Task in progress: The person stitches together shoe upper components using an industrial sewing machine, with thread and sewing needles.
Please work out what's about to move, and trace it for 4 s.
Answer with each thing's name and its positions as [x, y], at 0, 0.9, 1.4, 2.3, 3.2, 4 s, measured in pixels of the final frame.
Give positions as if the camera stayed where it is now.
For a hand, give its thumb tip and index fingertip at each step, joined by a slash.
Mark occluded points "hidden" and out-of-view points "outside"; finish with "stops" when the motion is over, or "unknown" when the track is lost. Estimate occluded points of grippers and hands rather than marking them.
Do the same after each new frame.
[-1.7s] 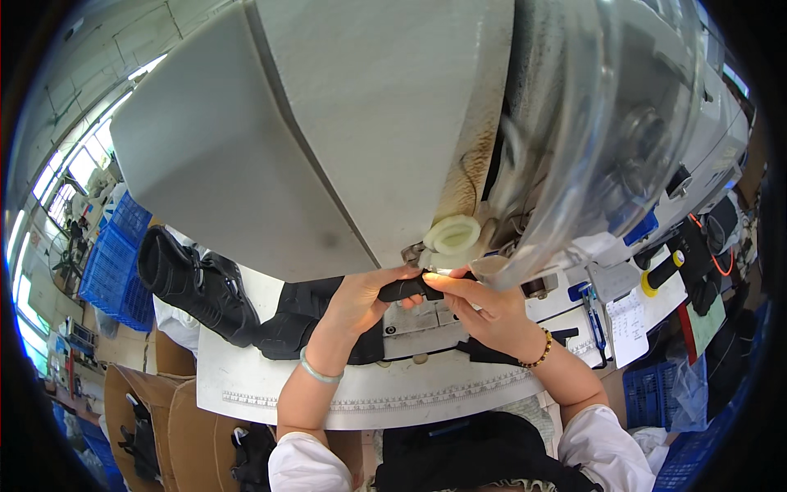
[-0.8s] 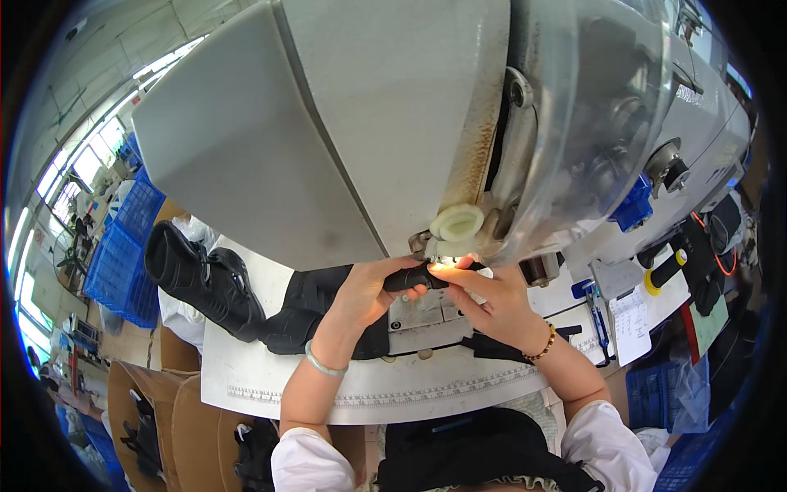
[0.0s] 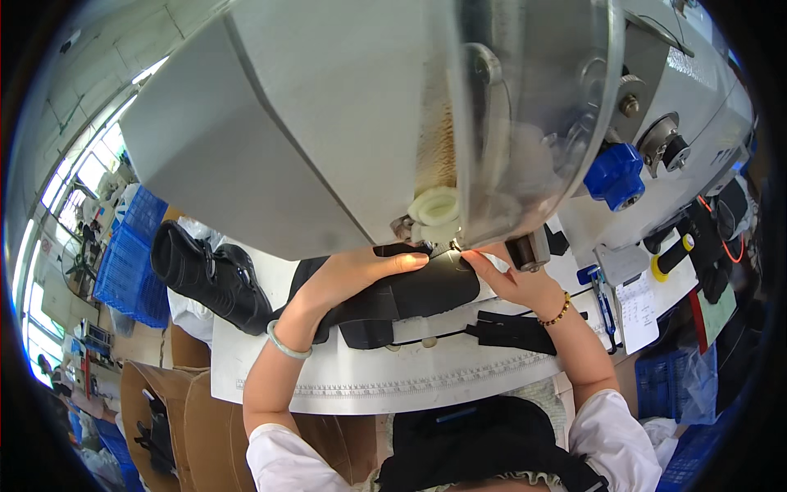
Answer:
black shoe upper panel with stitched strip: [408, 290] [404, 282] [408, 281] [406, 281] [440, 310] [442, 311]
left hand: [420, 262]/[411, 255] [408, 245]/[412, 238] [401, 238]/[412, 234] [424, 242]/[412, 205] [434, 282]/[436, 272] [430, 264]/[432, 254]
right hand: [477, 270]/[475, 254] [480, 258]/[486, 255] [476, 253]/[486, 253] [477, 269]/[473, 249] [470, 297]/[460, 299] [476, 296]/[462, 288]

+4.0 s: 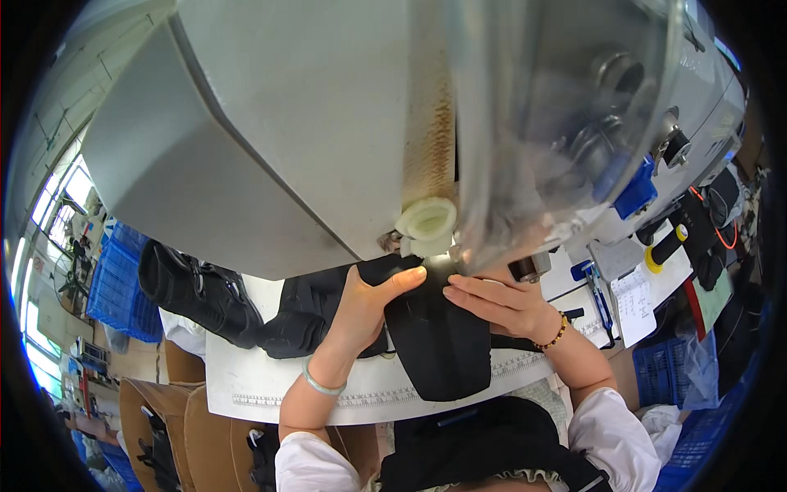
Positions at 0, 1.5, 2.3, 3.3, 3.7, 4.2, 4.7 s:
black shoe upper panel with stitched strip: [434, 320] [426, 297] [383, 314] [399, 375] [400, 372] [355, 339] [337, 275]
left hand: [420, 273]/[421, 262] [388, 246]/[392, 232] [350, 285]/[353, 267] [374, 347]/[378, 343] [380, 347]/[380, 341] [327, 306]/[323, 300] [302, 286]/[278, 283]
right hand: [469, 302]/[453, 295] [467, 298]/[452, 284] [436, 338]/[426, 339] [414, 365]/[406, 363] [418, 358]/[412, 353] [422, 359]/[428, 358] [482, 349]/[477, 347]

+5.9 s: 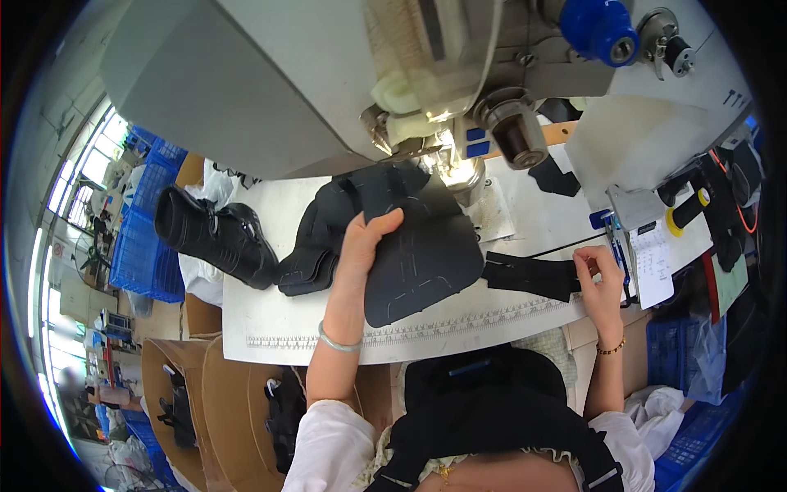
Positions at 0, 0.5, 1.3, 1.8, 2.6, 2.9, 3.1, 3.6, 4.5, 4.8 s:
black shoe upper panel with guide marks: [416, 246] [471, 229] [445, 223] [440, 231] [450, 226] [455, 225] [453, 225] [443, 227] [433, 213] [438, 200]
narrow black webbing strip: [535, 261] [552, 260] [588, 232] [456, 267] [455, 256] [449, 255] [449, 255] [456, 252] [459, 249] [456, 235]
left hand: [394, 211]/[400, 203] [423, 226]/[430, 201] [438, 231]/[429, 198] [435, 204]/[433, 194] [431, 203]/[428, 192] [428, 202]/[427, 193] [428, 202]/[429, 192] [434, 200]/[432, 191] [435, 185]/[428, 182] [435, 181]/[429, 177]
right hand: [579, 258]/[581, 256] [554, 269]/[555, 263] [577, 272]/[582, 264] [460, 290]/[453, 281] [462, 280]/[469, 269] [458, 283]/[467, 267] [458, 283]/[467, 267] [461, 270]/[465, 260] [454, 243]/[452, 216] [454, 242]/[453, 217]

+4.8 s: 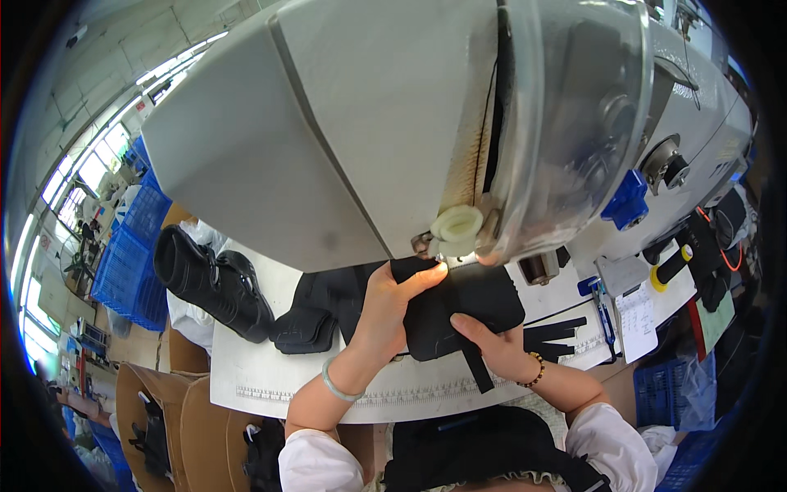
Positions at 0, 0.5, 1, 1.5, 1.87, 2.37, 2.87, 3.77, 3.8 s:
black shoe upper panel with guide marks: [459, 301] [454, 301] [456, 305] [456, 299] [452, 292] [464, 287] [462, 281] [449, 277] [450, 276]
narrow black webbing strip: [457, 314] [453, 313] [454, 316] [454, 308] [451, 299] [453, 319] [455, 310] stops
left hand: [443, 266]/[435, 259] [440, 266]/[439, 257] [443, 269]/[441, 268] [438, 273]/[438, 270] [421, 277]/[405, 249] [439, 327]/[448, 300] [442, 317]/[445, 298] stops
right hand: [457, 321]/[457, 298] [452, 321]/[450, 316] [453, 325]/[452, 318] [453, 309]/[454, 304] [449, 309]/[455, 304] [474, 341]/[469, 323] [467, 322]/[471, 307] [469, 310]/[467, 295] [469, 311]/[467, 295]

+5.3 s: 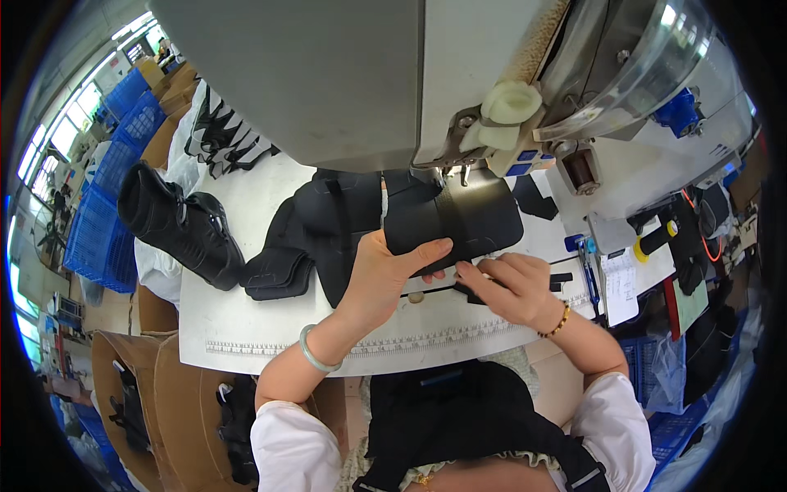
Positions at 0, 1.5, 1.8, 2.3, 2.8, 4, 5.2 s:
left hand: [448, 244]/[445, 247] [437, 243]/[441, 244] [432, 242]/[436, 244] [438, 245]/[441, 239] [443, 247]/[444, 240] [431, 204]/[427, 202] [426, 209]/[427, 207]
right hand: [474, 279]/[463, 273] [448, 282]/[456, 258] [447, 290]/[454, 273] [453, 279]/[457, 234] [457, 279]/[457, 235] [472, 259]/[465, 252] [469, 243]/[455, 229]

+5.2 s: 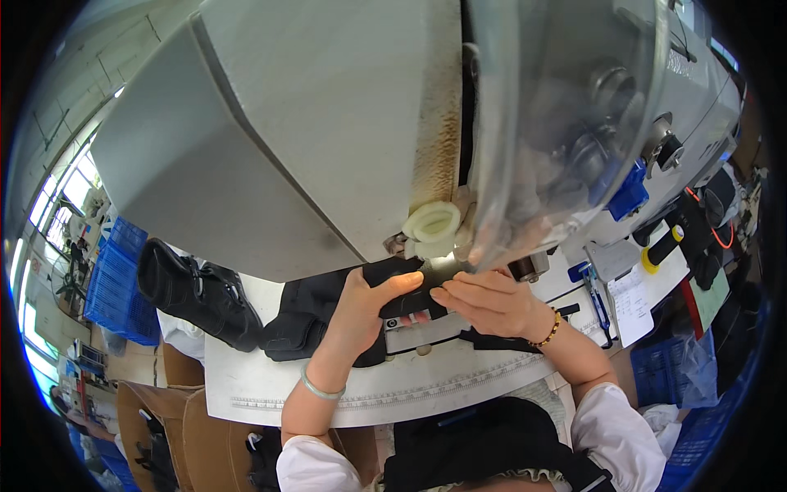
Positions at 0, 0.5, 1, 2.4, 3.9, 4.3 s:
right hand: [457, 301]/[438, 293] [447, 299]/[438, 296] [461, 321]/[445, 279] [455, 328]/[440, 275] [446, 296]/[444, 298] [453, 287]/[436, 282]

